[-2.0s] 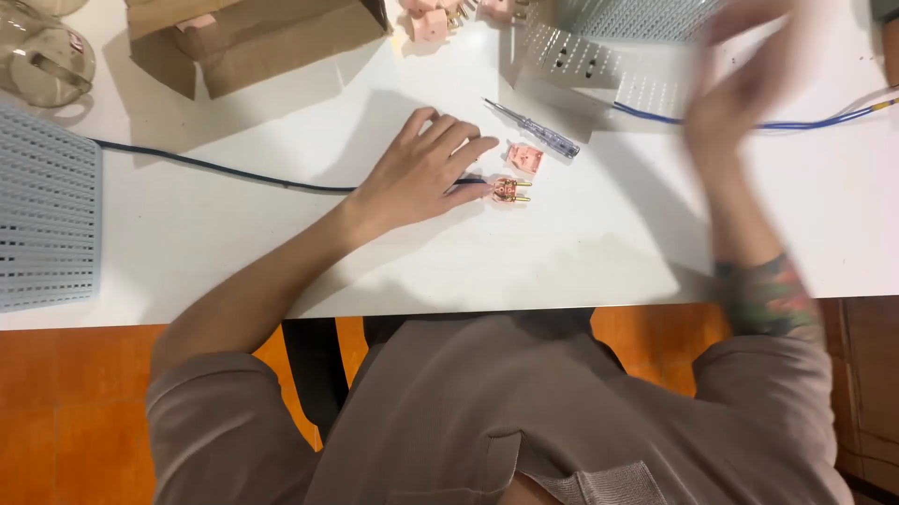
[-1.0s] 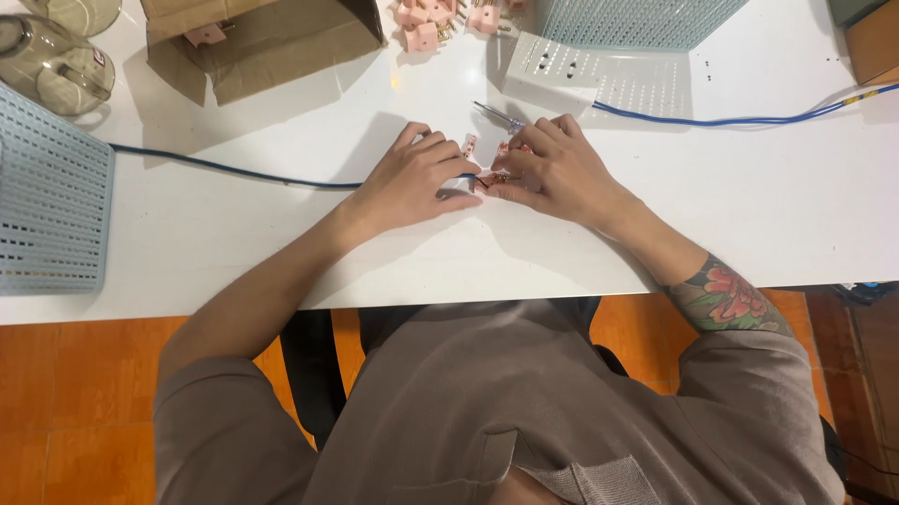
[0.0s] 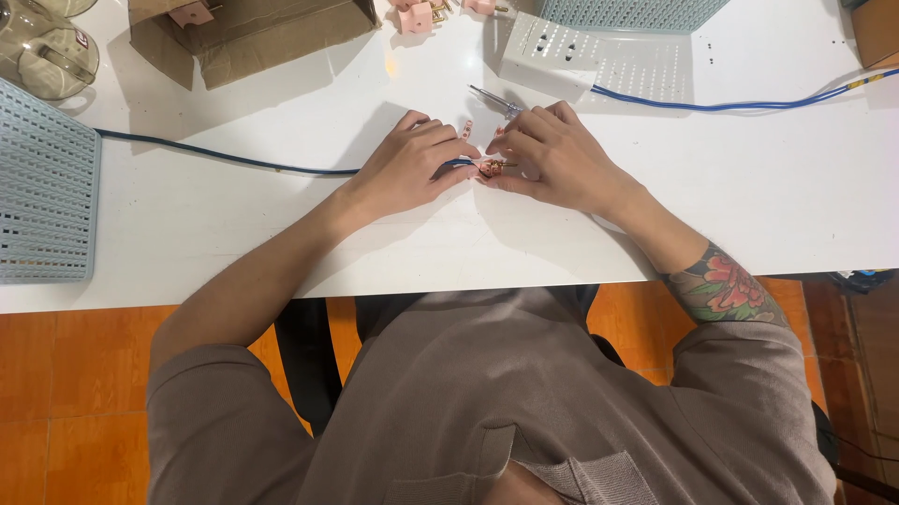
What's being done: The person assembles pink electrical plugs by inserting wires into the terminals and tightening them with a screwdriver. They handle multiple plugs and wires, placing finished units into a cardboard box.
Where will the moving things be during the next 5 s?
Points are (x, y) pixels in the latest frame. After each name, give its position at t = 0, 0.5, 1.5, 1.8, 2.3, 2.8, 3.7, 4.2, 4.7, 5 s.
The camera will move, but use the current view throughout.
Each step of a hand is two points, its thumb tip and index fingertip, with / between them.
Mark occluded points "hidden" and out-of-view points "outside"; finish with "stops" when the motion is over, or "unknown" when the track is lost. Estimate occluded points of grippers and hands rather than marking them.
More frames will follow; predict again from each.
right hand: (486, 185)/(494, 151) (486, 184)/(496, 157) (489, 169)/(500, 152) (491, 168)/(500, 154) (492, 168)/(499, 153) (493, 168)/(498, 154) (487, 181)/(498, 159) stops

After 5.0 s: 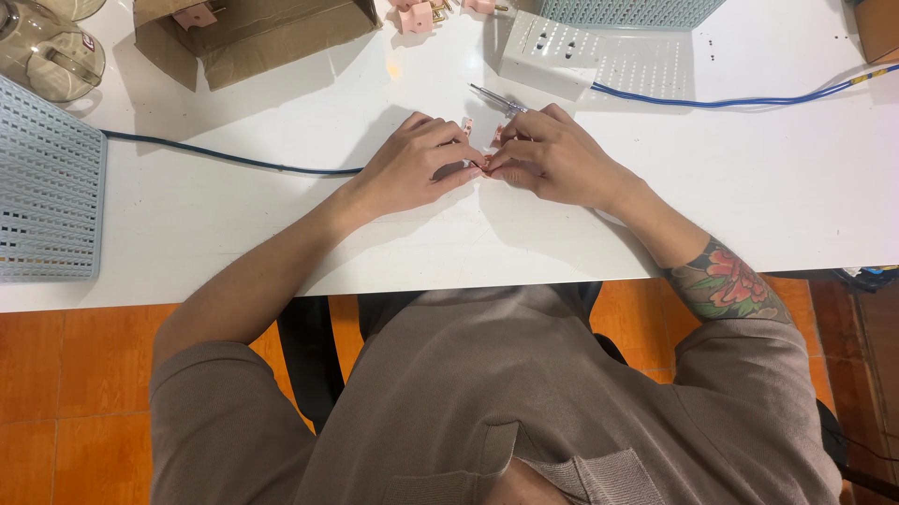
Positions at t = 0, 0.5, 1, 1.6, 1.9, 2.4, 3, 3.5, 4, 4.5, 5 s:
left hand: (477, 174)/(478, 164) (481, 175)/(481, 163) (490, 161)/(490, 162) (483, 171)/(486, 154) (483, 174)/(486, 162) (479, 174)/(480, 158) (481, 175)/(481, 159) (473, 163)/(483, 155) (435, 112)/(443, 113) (461, 139)/(467, 132) (475, 159)/(478, 151)
right hand: (490, 178)/(493, 165) (491, 177)/(495, 163) (490, 162)/(488, 151) (502, 162)/(495, 153) (497, 172)/(493, 165) stops

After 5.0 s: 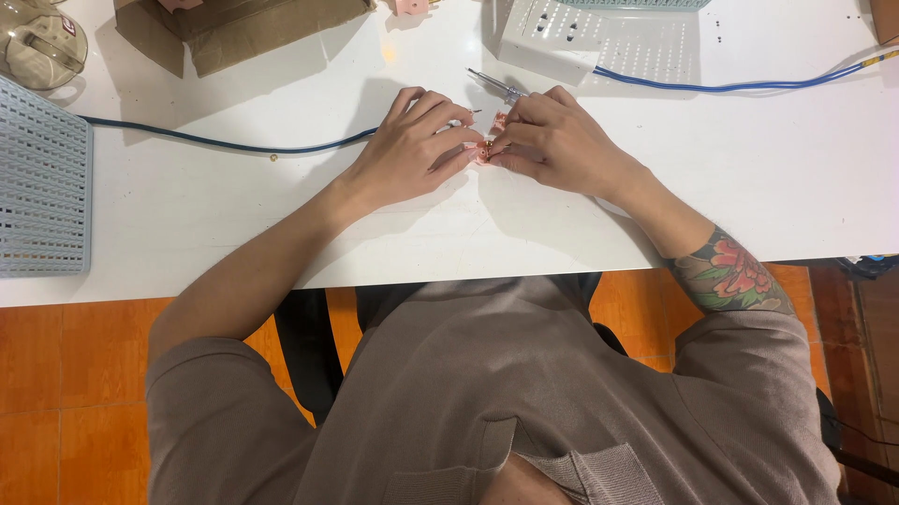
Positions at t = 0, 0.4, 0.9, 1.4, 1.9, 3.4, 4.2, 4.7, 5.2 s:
left hand: (473, 147)/(476, 139) (476, 148)/(476, 142) (478, 151)/(475, 145) (478, 151)/(475, 149) (488, 147)/(484, 148) (480, 159)/(478, 145) (478, 165)/(479, 139) (478, 165)/(479, 139) (479, 143)/(479, 137)
right hand: (492, 161)/(491, 150) (492, 161)/(490, 148) (491, 161)/(488, 149) (493, 159)/(489, 148) (491, 149)/(495, 139) (490, 157)/(487, 149) (490, 161)/(494, 149) (488, 160)/(492, 150) (494, 141)/(488, 131)

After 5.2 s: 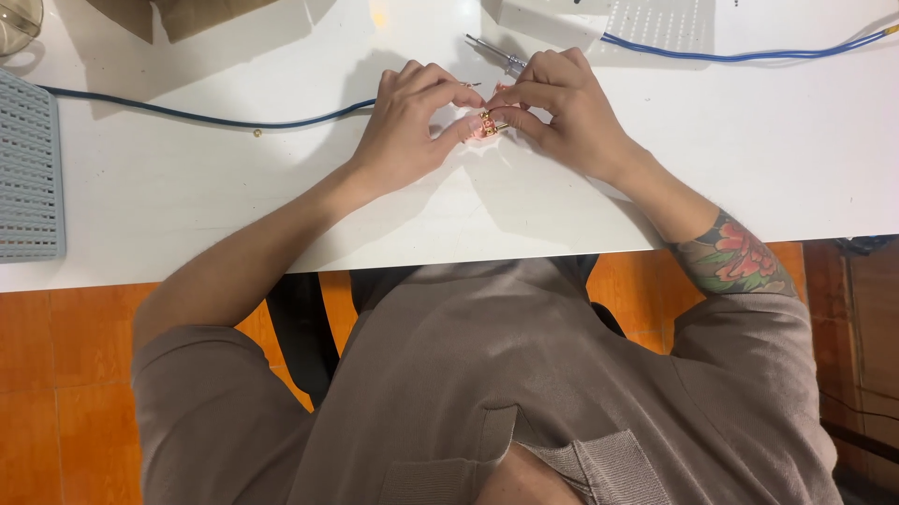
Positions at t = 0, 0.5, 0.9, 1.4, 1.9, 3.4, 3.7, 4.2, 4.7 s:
small pink clamp piece: hidden hidden hidden hidden hidden hidden (459, 96) (460, 99) (466, 120)
left hand: (478, 117)/(479, 110) (477, 135)/(470, 115) (476, 136)/(470, 114) (477, 137)/(472, 113) (477, 137)/(470, 114) (475, 144)/(461, 107) (443, 100)/(438, 89) (458, 98)/(457, 88) (470, 135)/(464, 110)
right hand: (494, 115)/(488, 103) (492, 132)/(485, 122) (490, 129)/(493, 125) (485, 133)/(488, 125) (485, 137)/(485, 123) (487, 122)/(504, 110) (513, 90)/(512, 76) (511, 91)/(505, 79) (491, 121)/(488, 113)

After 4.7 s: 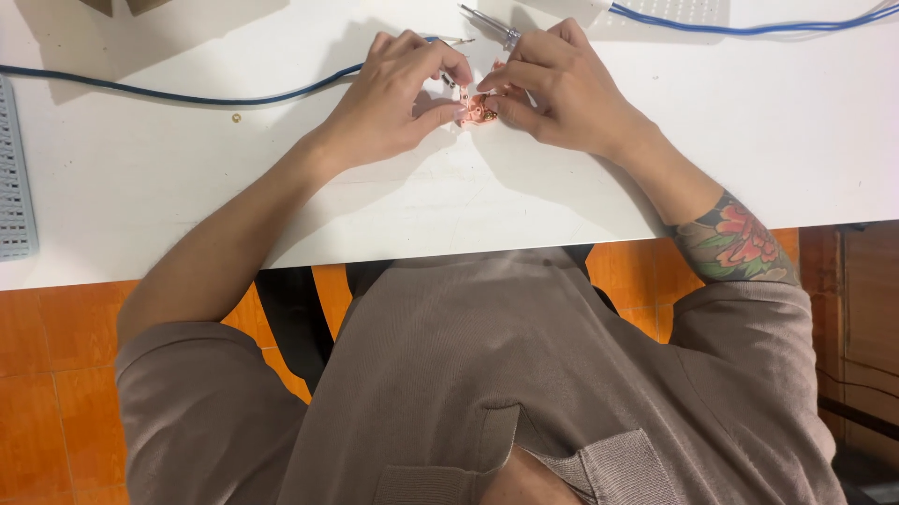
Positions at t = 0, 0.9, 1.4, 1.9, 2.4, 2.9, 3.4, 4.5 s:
clear-handled screwdriver: (513, 36) (513, 36) (528, 37) (531, 48) (536, 64) (531, 65) (523, 64) (522, 74)
small pink clamp piece: (462, 95) (488, 103) stops
left hand: (466, 112)/(460, 84) (489, 113)/(483, 88) (491, 120)/(483, 91) (487, 117)/(472, 89) (487, 119)/(471, 89) (488, 120)/(472, 89) (490, 121)/(472, 85) (494, 114)/(479, 80)
right hand: (489, 96)/(486, 86) (510, 60)/(513, 59) (536, 42)/(548, 31) unknown

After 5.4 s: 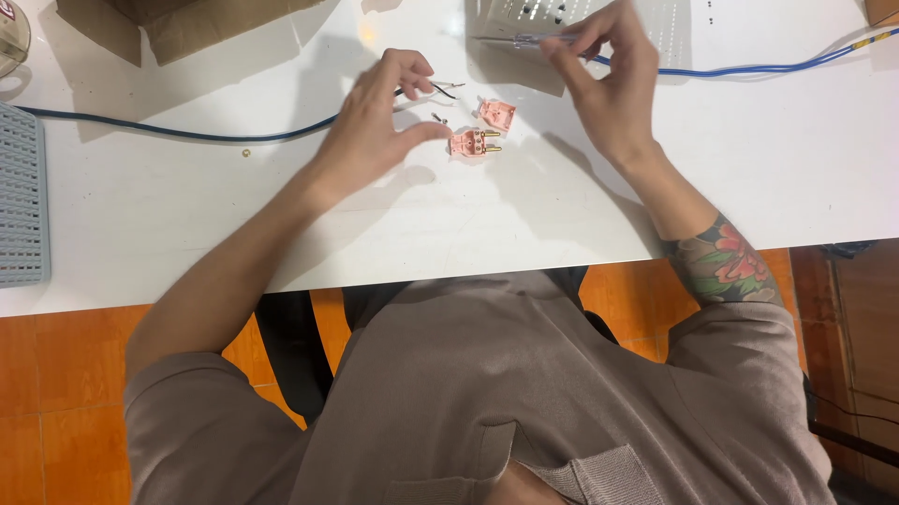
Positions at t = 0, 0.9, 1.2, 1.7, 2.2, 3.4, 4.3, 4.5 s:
pink plug body with brass pins: (471, 142) (471, 142) (471, 142) (471, 142) (466, 147) (400, 45) (426, 67) (434, 85)
pink plug cover: (496, 115) (496, 105) (474, 110) (474, 129) (466, 140) (390, 43) (421, 68) (426, 83)
clear-handled screwdriver: (531, 39) (503, 70) stops
tiny metal nut: (445, 121) (445, 121) (445, 121) (445, 121) (445, 121) (445, 121) (443, 126) (444, 102)
left hand: (448, 134)/(427, 85) (465, 125)/(468, 94) (468, 120)/(474, 95) (420, 83)/(417, 75) (428, 93)/(427, 82) (394, 54)/(394, 21) (417, 72)/(422, 44) (430, 91)/(434, 57)
right hand: (550, 39)/(580, 51) (488, 114)/(502, 104) (477, 127)/(480, 109) (476, 145)/(479, 117) (470, 155)/(476, 137) (453, 112)/(454, 101) (448, 126)/(453, 120) (447, 110)/(450, 101)

